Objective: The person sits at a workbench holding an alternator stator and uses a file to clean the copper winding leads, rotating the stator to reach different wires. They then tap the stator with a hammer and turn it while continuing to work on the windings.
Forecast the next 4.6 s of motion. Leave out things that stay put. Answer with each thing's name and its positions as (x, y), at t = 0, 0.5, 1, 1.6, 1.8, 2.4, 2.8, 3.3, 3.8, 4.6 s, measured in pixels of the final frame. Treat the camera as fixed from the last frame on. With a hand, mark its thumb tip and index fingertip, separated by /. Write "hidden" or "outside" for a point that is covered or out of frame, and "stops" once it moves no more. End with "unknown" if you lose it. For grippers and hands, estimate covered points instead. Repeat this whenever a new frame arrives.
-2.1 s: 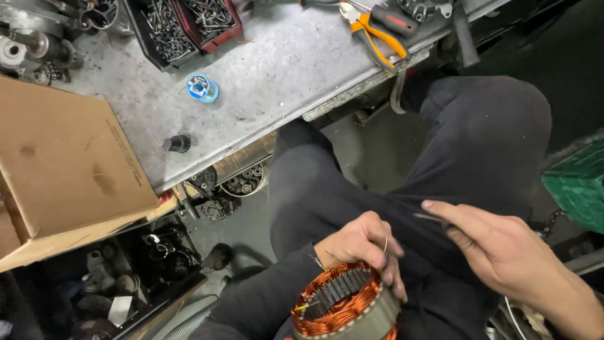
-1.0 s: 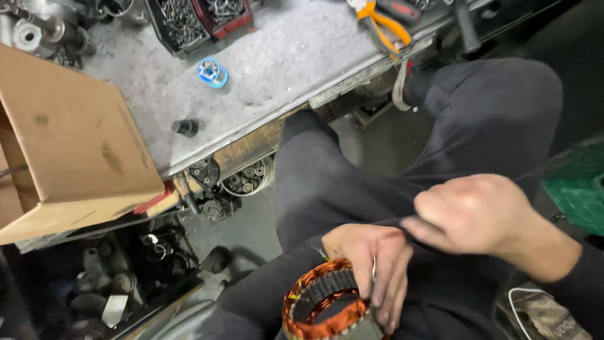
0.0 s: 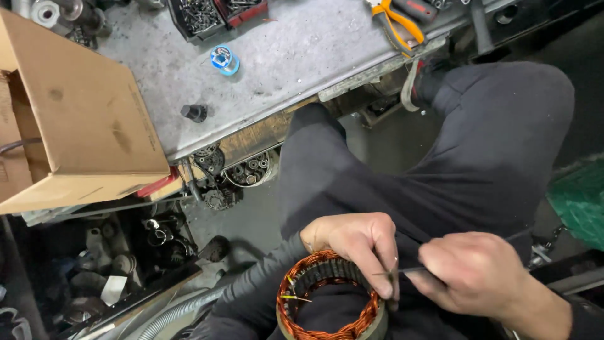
copper-wound alternator stator: (331, 299) (356, 266) (505, 193) (501, 176) (483, 177) (443, 179) (490, 202) (464, 194) (410, 177) (388, 188)
flat blue-grey file blade: (458, 257) (467, 273) (588, 240) (530, 220) (506, 269) (552, 218) (573, 184) (562, 152) (517, 177) (459, 153)
left hand: (383, 293)/(389, 295) (402, 185)/(398, 235) (438, 88)/(457, 107) (520, 144)/(516, 139) (550, 176)/(542, 153) (534, 210)/(522, 201) (524, 181)/(518, 182) (476, 168)/(476, 165) (397, 142)/(401, 135) (369, 152)/(380, 153)
right hand: (410, 279)/(439, 269) (416, 287)/(416, 257) (520, 213)/(536, 204) (467, 192)/(480, 184) (478, 224)/(504, 216) (546, 217)/(554, 211) (558, 178)/(572, 201) (556, 153)/(579, 177) (493, 176)/(513, 184) (450, 156)/(455, 147)

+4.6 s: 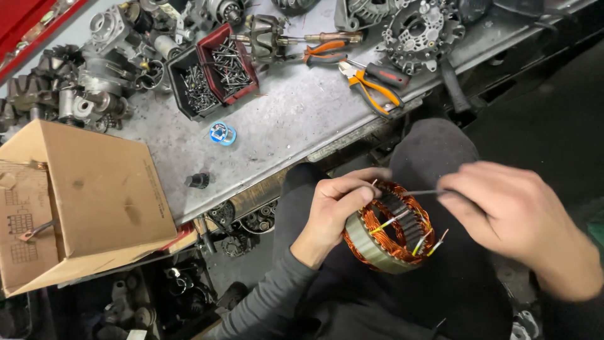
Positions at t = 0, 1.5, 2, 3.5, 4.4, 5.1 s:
copper-wound alternator stator: (389, 228) (443, 172) (448, 163) (440, 179) (451, 208) (452, 205)
flat blue-grey file blade: (451, 194) (504, 214) (505, 206) hidden (497, 273) (499, 274)
left hand: (368, 194)/(379, 193) (400, 211)/(405, 189) (414, 198)/(414, 197) (394, 144)/(398, 122) (394, 178)/(408, 190) (437, 238)/(449, 213)
right hand: (442, 197)/(447, 188) (439, 224)/(497, 156) (438, 213)/(505, 150) (445, 247)/(497, 225) (454, 230)/(492, 213) (461, 232)/(495, 210)

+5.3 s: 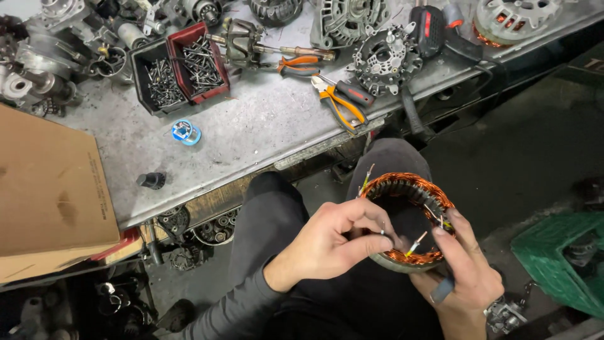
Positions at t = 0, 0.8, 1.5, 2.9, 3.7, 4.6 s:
copper-wound alternator stator: (407, 221) (414, 224) (413, 219) (405, 224) (404, 215) (391, 202)
flat blue-grey file blade: (444, 288) (475, 243) (503, 202) (490, 222) (473, 244) hidden
left hand: (387, 244)/(387, 229) (420, 248)/(418, 233) (424, 237)/(414, 218) (415, 250)/(381, 239) (405, 207)/(395, 190) (379, 210)/(384, 164)
right hand: (412, 249)/(440, 226) (445, 283)/(465, 228) (467, 206)/(455, 194) (465, 228)/(448, 236) (410, 260)/(433, 218) (368, 244)/(403, 219)

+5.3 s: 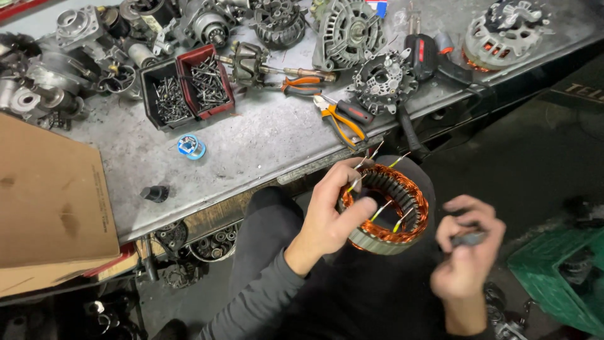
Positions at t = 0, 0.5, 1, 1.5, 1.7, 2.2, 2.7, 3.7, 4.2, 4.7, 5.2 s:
copper-wound alternator stator: (384, 208) (382, 211) (386, 210) (385, 212) (387, 212) (380, 210) (349, 194) (349, 195) (367, 204) (370, 203) (360, 201)
flat blue-grey file blade: (467, 239) (448, 202) (433, 173) (435, 159) (434, 156) (431, 146) (445, 152) (473, 164) (422, 158) (481, 165) (460, 166)
left hand: (371, 204)/(354, 193) (363, 204)/(351, 198) (361, 201)/(350, 196) (360, 201)/(346, 196) (362, 203)/(346, 199) (358, 197)/(345, 196) (325, 173)/(322, 167) (324, 172)/(327, 166) (341, 187)/(332, 183) (343, 186)/(336, 182) (332, 186)/(326, 187)
right hand: (461, 238)/(466, 215) (440, 162)/(446, 171) (432, 172)/(445, 180) (433, 158)/(451, 171) (427, 166)/(447, 175) (408, 171)/(420, 157) (414, 166)/(420, 160) (406, 155)/(431, 163) (425, 163)/(437, 175) (482, 145)/(466, 162) (446, 171)/(442, 183)

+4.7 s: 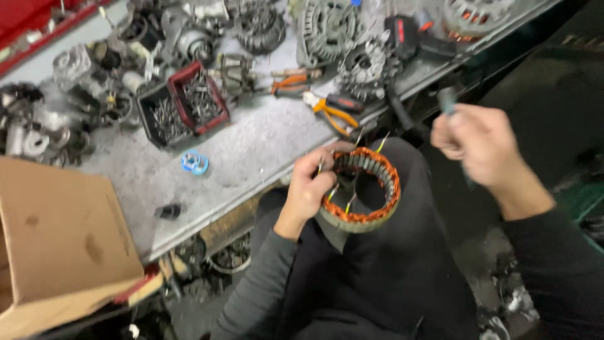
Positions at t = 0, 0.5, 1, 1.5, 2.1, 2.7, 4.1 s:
copper-wound alternator stator: (358, 190) (349, 190) (392, 189) (379, 187) (382, 188) (381, 188) (386, 188)
flat blue-grey file blade: (457, 137) (442, 141) (446, 175) (430, 177) (430, 171) stops
left hand: (330, 178)/(323, 175) (321, 179)/(314, 181) (371, 184)/(359, 172) (357, 150)/(366, 139) (361, 137)/(373, 147) (364, 150)/(376, 142) (342, 186)/(341, 179)
right hand: (454, 117)/(443, 136) (429, 148)/(429, 160) (420, 177)/(427, 161) (409, 175)/(415, 158) (410, 170)/(417, 157) (410, 171)/(418, 157) (414, 174)/(424, 163)

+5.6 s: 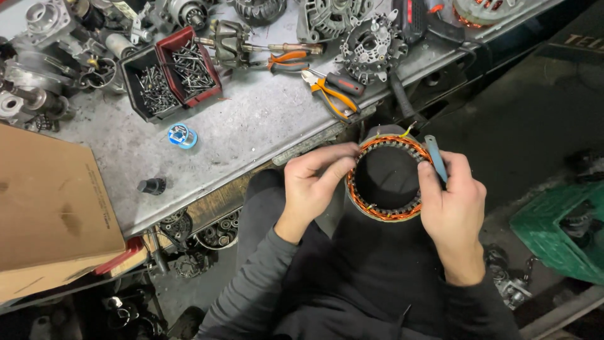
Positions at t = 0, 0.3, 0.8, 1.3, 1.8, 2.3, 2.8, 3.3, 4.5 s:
left hand: (350, 161)/(352, 151) (372, 217)/(368, 194) (368, 209)/(373, 202) (365, 207)/(370, 208) (378, 212)/(374, 201) (374, 206)/(372, 201) (395, 217)/(388, 189) (397, 217)/(389, 214) (395, 221)/(394, 210)

